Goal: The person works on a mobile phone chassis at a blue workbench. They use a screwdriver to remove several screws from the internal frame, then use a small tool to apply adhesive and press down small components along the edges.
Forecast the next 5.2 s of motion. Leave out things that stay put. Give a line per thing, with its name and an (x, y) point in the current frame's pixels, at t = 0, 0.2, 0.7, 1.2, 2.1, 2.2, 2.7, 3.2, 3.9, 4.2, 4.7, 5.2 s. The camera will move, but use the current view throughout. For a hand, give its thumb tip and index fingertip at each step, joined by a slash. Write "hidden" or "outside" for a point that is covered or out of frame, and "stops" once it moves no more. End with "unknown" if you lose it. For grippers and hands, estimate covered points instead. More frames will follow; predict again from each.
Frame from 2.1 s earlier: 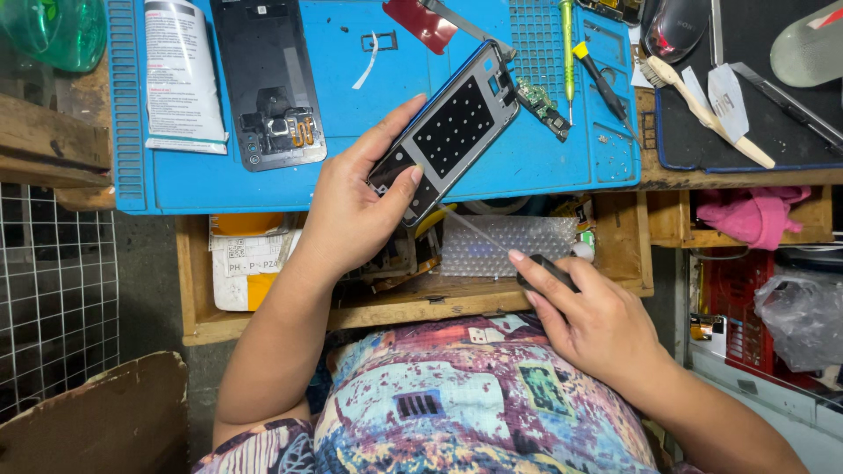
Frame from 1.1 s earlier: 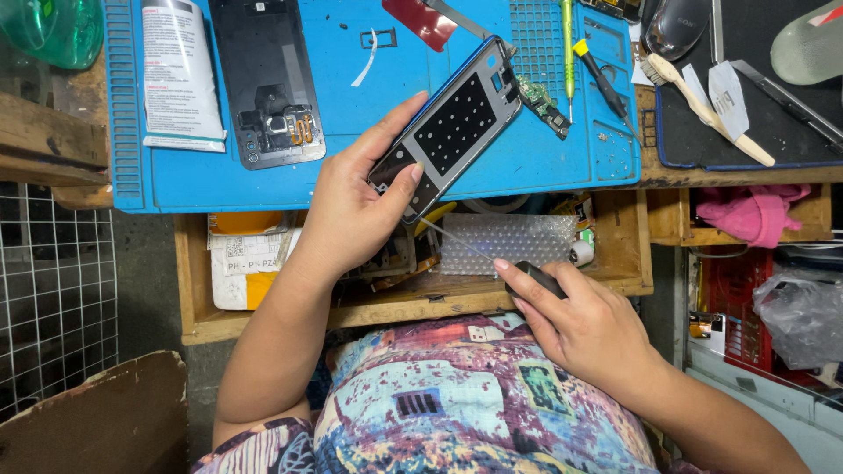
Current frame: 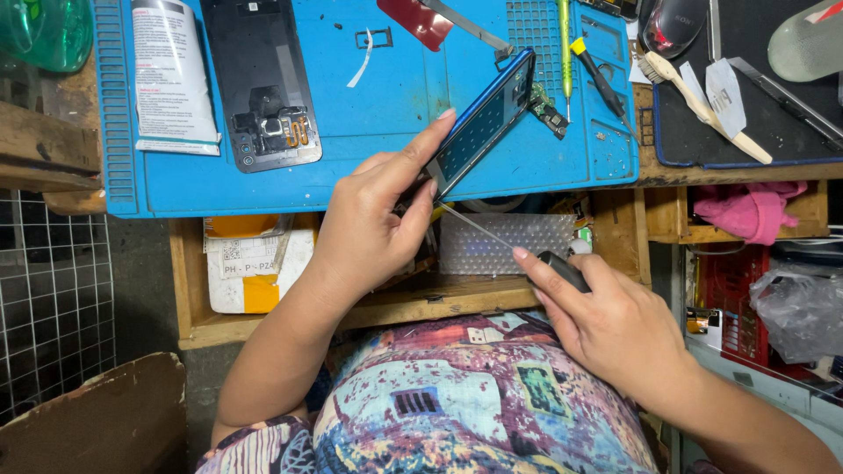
blue-edged phone chassis: (474, 132) (475, 132) (473, 131) (467, 133) (453, 134) (452, 134) (449, 133) (450, 133) (451, 136) (452, 135) (455, 137) (461, 138)
black-handled electric screwdriver tool: (545, 262) (550, 256) (562, 245) (573, 232) (567, 240) (559, 247) (556, 251) (561, 243) (573, 230) (580, 225) (580, 228) (575, 233)
left hand: (430, 186)/(445, 114) (431, 187)/(448, 114) (433, 187)/(451, 113) (429, 184)/(441, 108) (423, 177)/(427, 100) (421, 178)/(426, 103) (419, 175)/(420, 101) (420, 176)/(421, 102) (420, 178)/(425, 104) (418, 179)/(423, 105) (421, 180)/(426, 109) (425, 185)/(432, 112)
right hand: (541, 300)/(516, 252) (545, 294)/(522, 245) (552, 284)/(533, 236) (564, 269)/(547, 219) (558, 276)/(539, 228) (552, 283)/(534, 235) (550, 287)/(532, 239) (554, 277)/(538, 231) (563, 266)/(548, 218) (569, 261)/(555, 213) (569, 264)/(555, 216) (566, 270)/(551, 223)

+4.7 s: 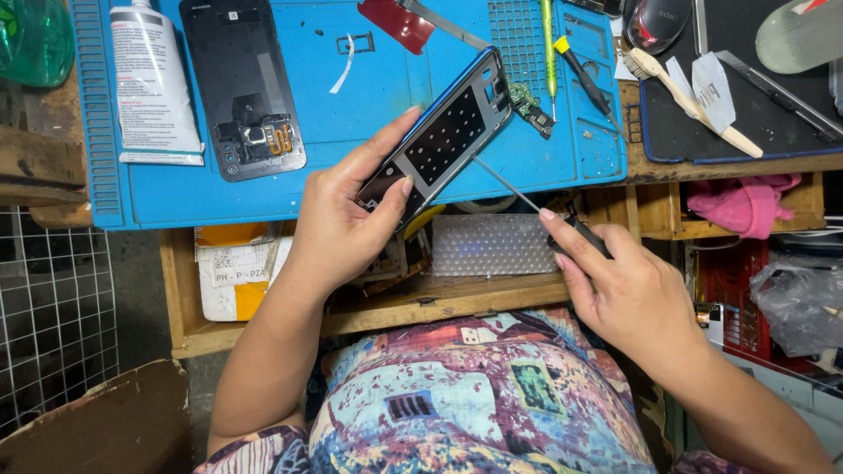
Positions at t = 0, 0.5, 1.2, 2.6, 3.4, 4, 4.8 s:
blue-edged phone chassis: (440, 140) (446, 140) (475, 138) (455, 138) (452, 138) (454, 139) (460, 140)
black-handled electric screwdriver tool: (570, 226) (566, 231) (565, 236) (574, 233) (592, 215) (592, 216) (600, 207)
left hand: (408, 184)/(410, 112) (412, 189)/(416, 115) (424, 200)/(451, 133) (415, 189)/(425, 115) (414, 189)/(424, 115) (414, 189)/(424, 114) (418, 192)/(434, 116)
right hand: (561, 263)/(545, 216) (558, 269)/(541, 222) (558, 273)/(541, 224) (563, 269)/(547, 219) (578, 249)/(566, 199) (577, 251)/(565, 200) (585, 239)/(575, 188)

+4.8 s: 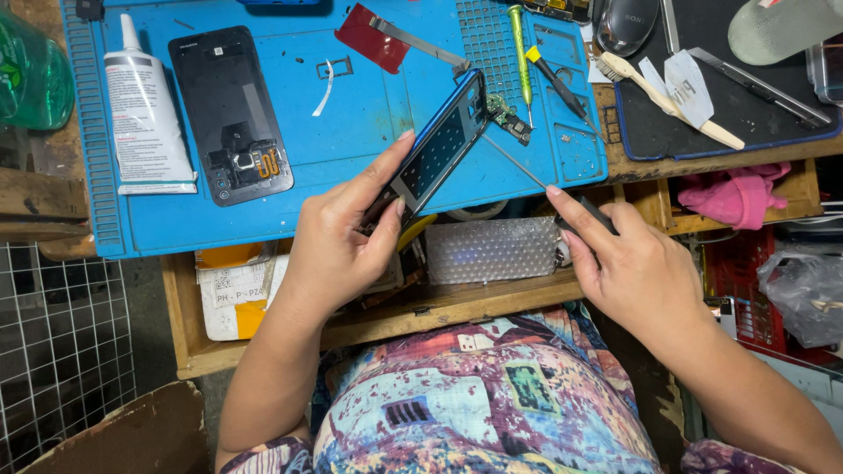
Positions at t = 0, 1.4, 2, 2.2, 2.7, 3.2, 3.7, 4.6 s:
blue-edged phone chassis: (432, 153) (449, 155) (442, 153) (416, 165) (383, 134) (363, 150) stops
black-handled electric screwdriver tool: (577, 207) (580, 203) (580, 207) (607, 222) (542, 273) (481, 278) (455, 291) (523, 277)
left hand: (396, 205)/(403, 133) (403, 223)/(431, 147) (402, 210)/(423, 139) (377, 203)/(392, 135) (338, 142)/(331, 96) (420, 237)/(436, 209) (381, 222)/(395, 213) (351, 209)/(336, 140)
right hand: (566, 239)/(551, 191) (570, 239)/(553, 190) (572, 243)/(553, 196) (609, 243)/(600, 193) (566, 297)/(538, 250) (493, 303)/(477, 254) (466, 311)/(448, 266) (529, 304)/(523, 254)

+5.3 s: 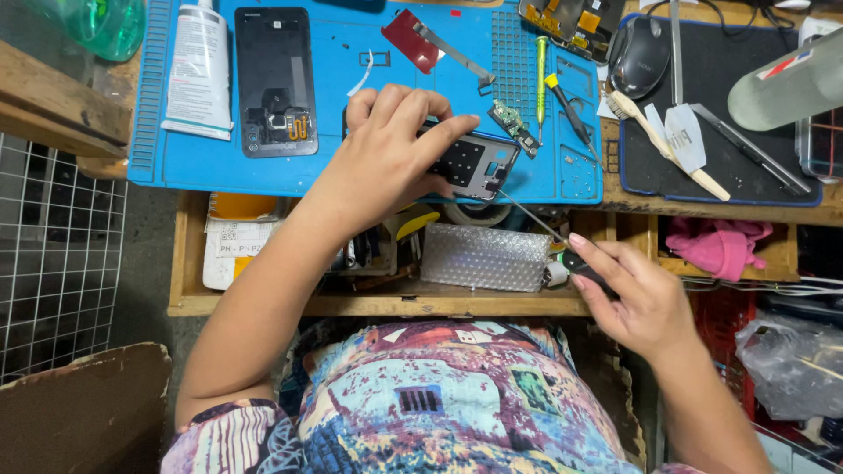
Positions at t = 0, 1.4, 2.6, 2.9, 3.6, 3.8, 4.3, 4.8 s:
black-handled electric screwdriver tool: (574, 259) (593, 239) (595, 240) (592, 240) (591, 240) (589, 239) (582, 236) (593, 232)
left hand: (441, 188)/(471, 119) (449, 148)/(480, 131) (450, 149)/(478, 127) stops
right hand: (576, 278)/(578, 237) (603, 272)/(562, 232) (602, 269)/(565, 229) (593, 266)/(565, 231) (589, 266)/(562, 230) (592, 267)/(561, 230) (586, 265)/(551, 227) (603, 265)/(559, 226)

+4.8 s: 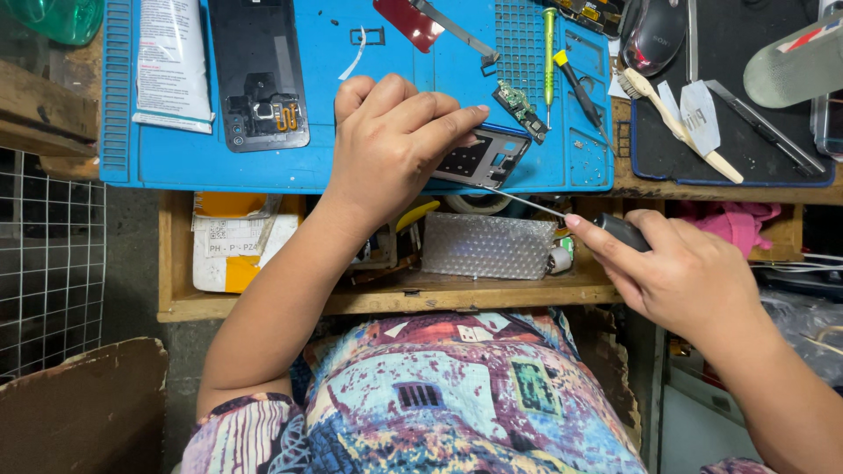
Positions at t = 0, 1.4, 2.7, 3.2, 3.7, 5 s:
blue-edged phone chassis: (456, 157) (452, 149) (479, 148) (477, 153) (491, 163) (487, 161)
black-handled electric screwdriver tool: (603, 225) (612, 227) (591, 246) (606, 242) (624, 236) (621, 238)
left hand: (457, 136)/(478, 112) (437, 148)/(459, 98) (468, 188)/(482, 110) (456, 177)/(501, 125) (468, 185)/(517, 134) (463, 183)/(512, 131)
right hand: (611, 260)/(567, 220) (613, 258)/(580, 218) (579, 276)/(574, 227) (596, 279)/(586, 223) (612, 276)/(595, 214) (610, 279)/(595, 217)

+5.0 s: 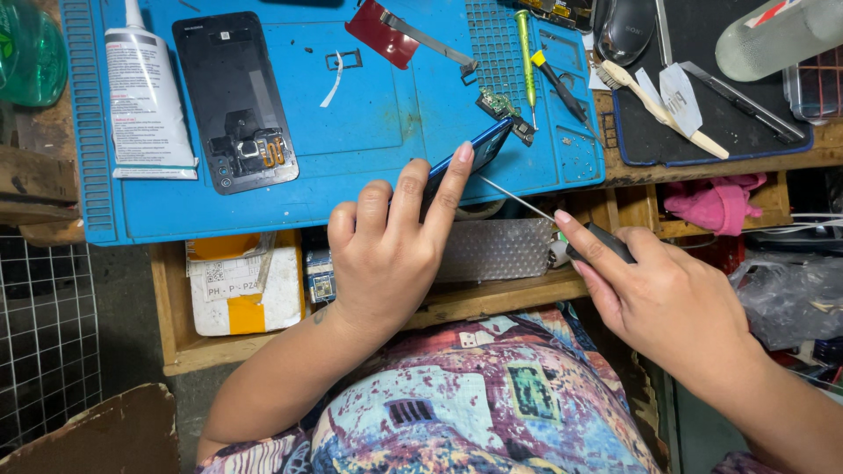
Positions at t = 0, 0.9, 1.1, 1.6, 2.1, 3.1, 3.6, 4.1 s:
blue-edged phone chassis: (441, 174) (427, 169) (426, 163) (410, 170) stops
black-handled electric screwdriver tool: (587, 232) (585, 228) (587, 228) (591, 214) (580, 209) (579, 204) (585, 207) (553, 251)
left hand: (422, 198)/(461, 143) (414, 191)/(453, 135) (409, 184)/(456, 127) (401, 202)/(442, 135) (396, 202)/(439, 137) (394, 206)/(436, 137) (394, 204)/(438, 137) (435, 206)/(417, 113)
right hand: (582, 273)/(560, 215) (583, 267)/(558, 214) (586, 264)/(556, 218) (610, 242)/(559, 214) (598, 239)/(544, 213) (592, 232)/(542, 207) (600, 233)/(553, 209) (561, 275)/(552, 224)

